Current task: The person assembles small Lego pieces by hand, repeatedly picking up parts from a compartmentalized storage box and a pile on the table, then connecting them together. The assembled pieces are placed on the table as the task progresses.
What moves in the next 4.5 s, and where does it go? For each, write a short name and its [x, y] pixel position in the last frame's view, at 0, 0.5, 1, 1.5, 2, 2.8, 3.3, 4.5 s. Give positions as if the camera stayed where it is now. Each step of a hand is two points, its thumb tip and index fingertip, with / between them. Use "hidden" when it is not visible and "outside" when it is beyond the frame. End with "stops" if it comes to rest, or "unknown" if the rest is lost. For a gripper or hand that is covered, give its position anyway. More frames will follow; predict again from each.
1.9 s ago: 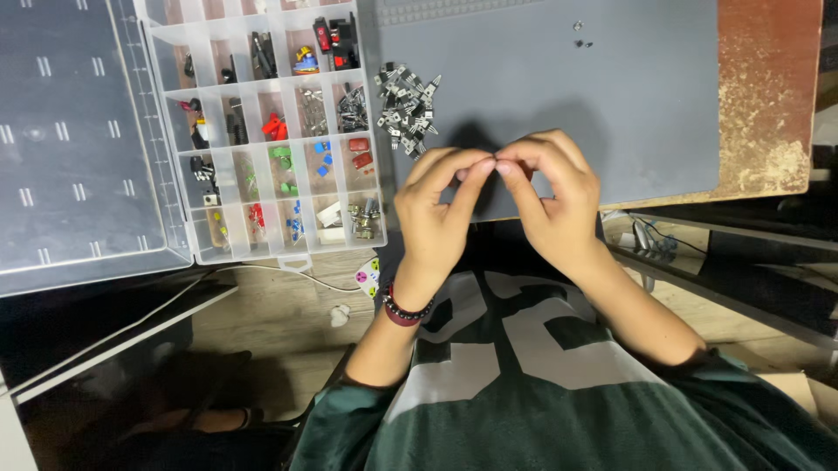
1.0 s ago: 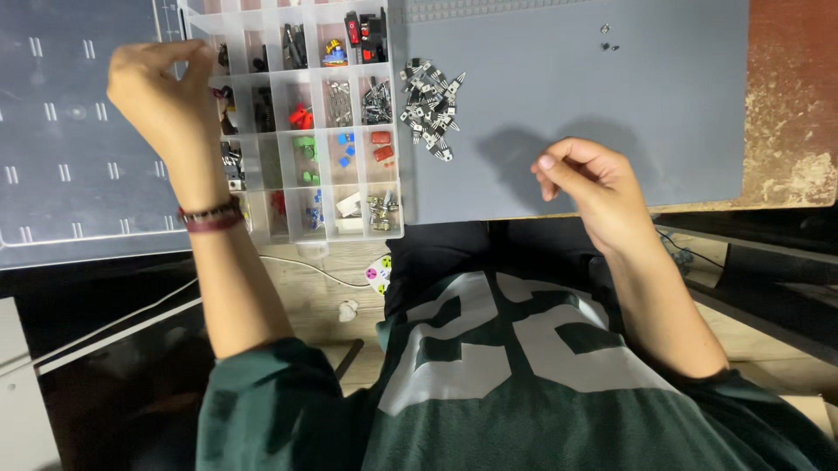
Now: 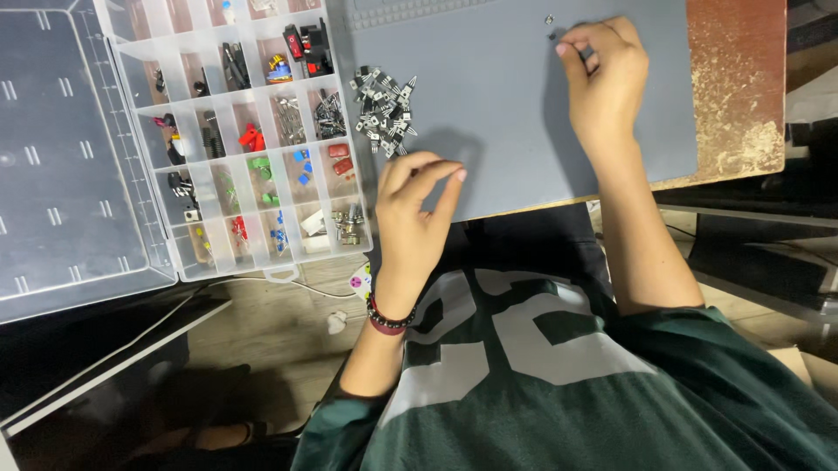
tiny black button switch: [532, 75] [506, 113] [479, 153] hidden hidden hidden hidden hidden
tiny black button switch: [551, 35] [551, 35] [551, 35] [551, 35] [551, 35] [551, 35] hidden [464, 163]
left hand: [456, 172]/[461, 167] [486, 151]/[491, 136] [470, 151]/[477, 150] [477, 165]/[481, 149] [424, 154]/[425, 151] [143, 83]/[123, 56] [429, 169]/[430, 152] [463, 169]/[470, 164]
right hand: [570, 49]/[562, 46] [496, 140]/[498, 150] [480, 154]/[486, 133] [483, 153]/[484, 153] [479, 146]/[492, 162] [573, 65]/[574, 63] [555, 44]/[549, 42] [470, 166]/[463, 158]

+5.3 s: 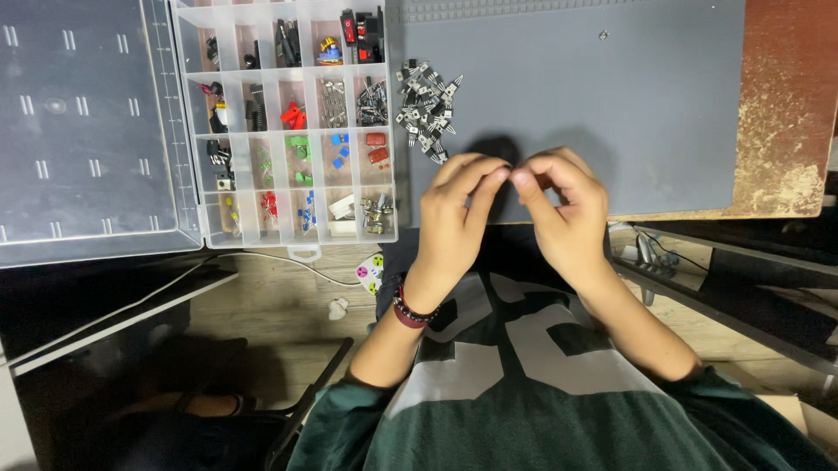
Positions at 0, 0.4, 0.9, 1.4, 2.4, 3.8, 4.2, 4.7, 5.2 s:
tiny silver button switch: [602, 35] [602, 35] [602, 35] [602, 35] hidden [529, 155] [512, 163] hidden hidden
left hand: [501, 172]/[508, 165] [496, 178]/[510, 181] [495, 185]/[498, 173] [194, 39]/[182, 33] [495, 175]/[501, 166] [525, 163]/[530, 154] [503, 171]/[512, 159] [210, 61]/[202, 58] [187, 51]/[203, 59]
right hand: [515, 168]/[517, 179] [505, 173]/[509, 166] [511, 169]/[508, 198] [537, 167]/[539, 201] [608, 46]/[605, 42] [534, 152]/[533, 145] [513, 168]/[508, 169] [497, 187]/[493, 191] [508, 189]/[501, 191]

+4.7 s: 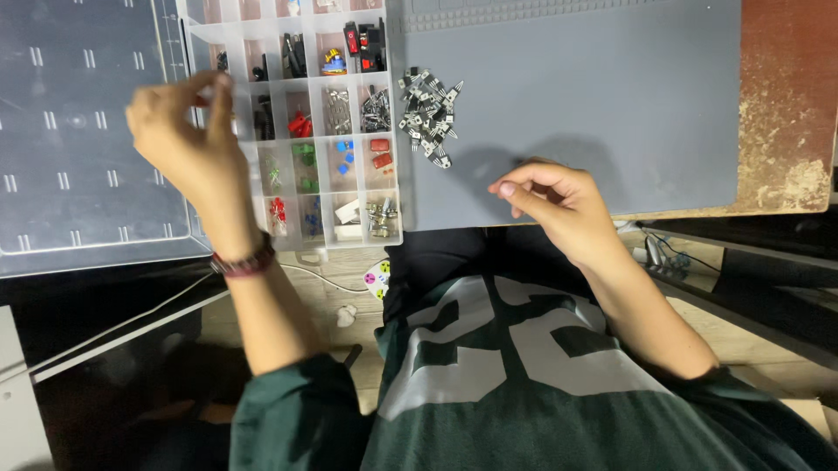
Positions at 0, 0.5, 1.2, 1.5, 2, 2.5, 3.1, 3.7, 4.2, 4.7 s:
black transistor with metal tab: hidden hidden hidden hidden [511, 156] [508, 184] [508, 180] [494, 188] [499, 158] hidden
left hand: [224, 74]/[217, 71] [203, 65]/[217, 72] [366, 102]/[410, 99] [432, 101]/[443, 77] [510, 160]/[506, 143] [500, 181]/[503, 170] [499, 185]/[500, 172] [485, 192]/[486, 181] [492, 162]/[491, 149] [410, 128]/[404, 123]
right hand: [502, 187]/[497, 191] [512, 189]/[506, 192] [559, 179]/[552, 182] [575, 166]/[569, 171] [516, 168]/[506, 173] [518, 182]/[508, 206] [515, 186]/[509, 178] [500, 189]/[496, 189] [504, 163]/[506, 148] [486, 171]/[489, 170]

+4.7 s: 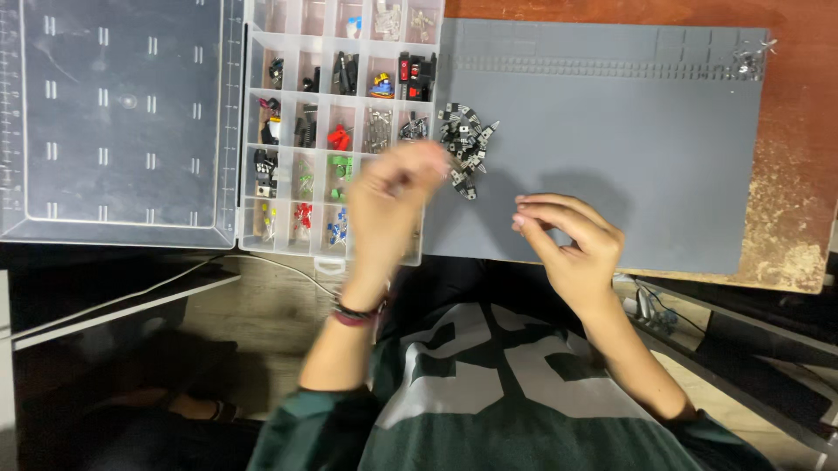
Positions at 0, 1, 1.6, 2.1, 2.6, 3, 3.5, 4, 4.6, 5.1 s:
black transistor with metal tab: hidden hidden hidden [519, 175] [538, 198] [539, 203] [537, 200] [542, 203] stops
left hand: [451, 161]/[447, 157] [387, 50]/[395, 21] [463, 154]/[472, 132] [522, 178]/[518, 158] [540, 201]/[538, 196] [537, 205]/[533, 198] stops
right hand: [514, 212]/[517, 212] [525, 215]/[525, 217] [536, 222]/[537, 220] [545, 210]/[544, 198] [541, 211]/[541, 202] [538, 210]/[543, 200] [539, 209]/[540, 199] [547, 210]/[545, 204] [540, 212]/[551, 198] [535, 212]/[544, 199]

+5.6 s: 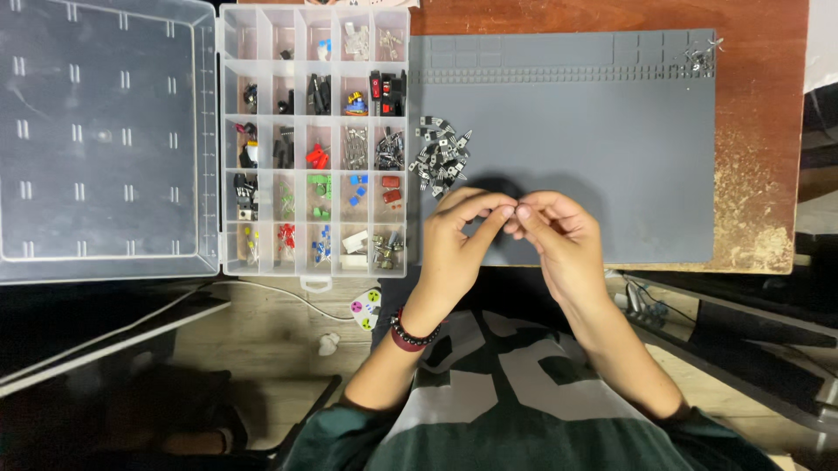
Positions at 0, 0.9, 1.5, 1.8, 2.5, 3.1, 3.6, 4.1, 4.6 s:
black transistor with metal tab: [516, 205] [512, 210] [504, 211] [508, 221] [491, 218] [274, 32] hidden hidden hidden
black transistor with metal tab: hidden hidden hidden hidden hidden hidden hidden [445, 199] [478, 202]
left hand: [509, 208]/[514, 204] [500, 211]/[503, 204] [497, 212]/[501, 202] [498, 233]/[509, 226] [481, 215]/[483, 213] [250, 32]/[263, 27] [317, 84]/[319, 79] [427, 200]/[429, 194] [476, 207]/[473, 192]
right hand: [520, 209]/[520, 203] [509, 213]/[516, 206] [516, 212]/[507, 214] [513, 222]/[499, 238] [500, 219]/[498, 219] [538, 198]/[551, 193] [470, 209]/[480, 189] [452, 205]/[455, 194] [489, 200]/[483, 198]

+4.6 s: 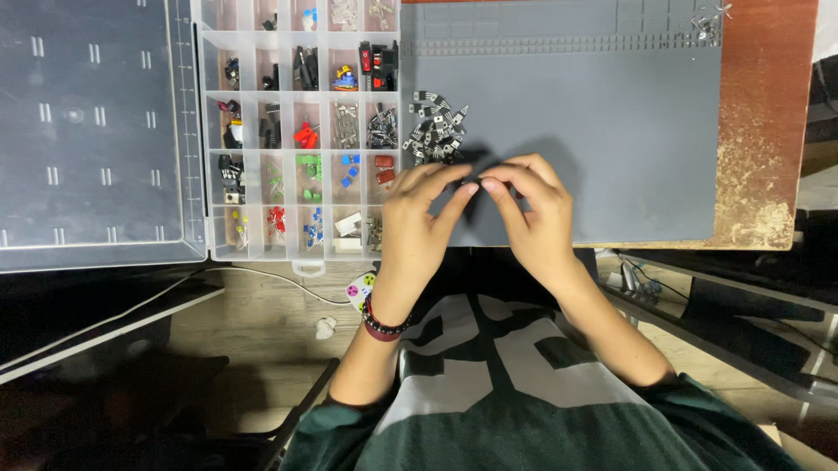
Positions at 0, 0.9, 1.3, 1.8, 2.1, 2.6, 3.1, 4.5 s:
black transistor with metal tab: [477, 181] [497, 187] [496, 191] [489, 190] [488, 188] [488, 190] [492, 191] [485, 198]
left hand: [475, 186]/[471, 169] [484, 191]/[491, 184] [485, 193]/[491, 188] [479, 189]/[481, 189] [477, 190]/[477, 186] [477, 187]/[477, 183] [483, 190]/[483, 184] [482, 205]/[479, 190]
right hand: [487, 178]/[481, 176] [509, 181]/[499, 188] [504, 194]/[493, 191] [488, 195]/[483, 177] [495, 191]/[486, 178] [502, 184]/[495, 173] [499, 190]/[504, 170] [491, 197]/[491, 192]

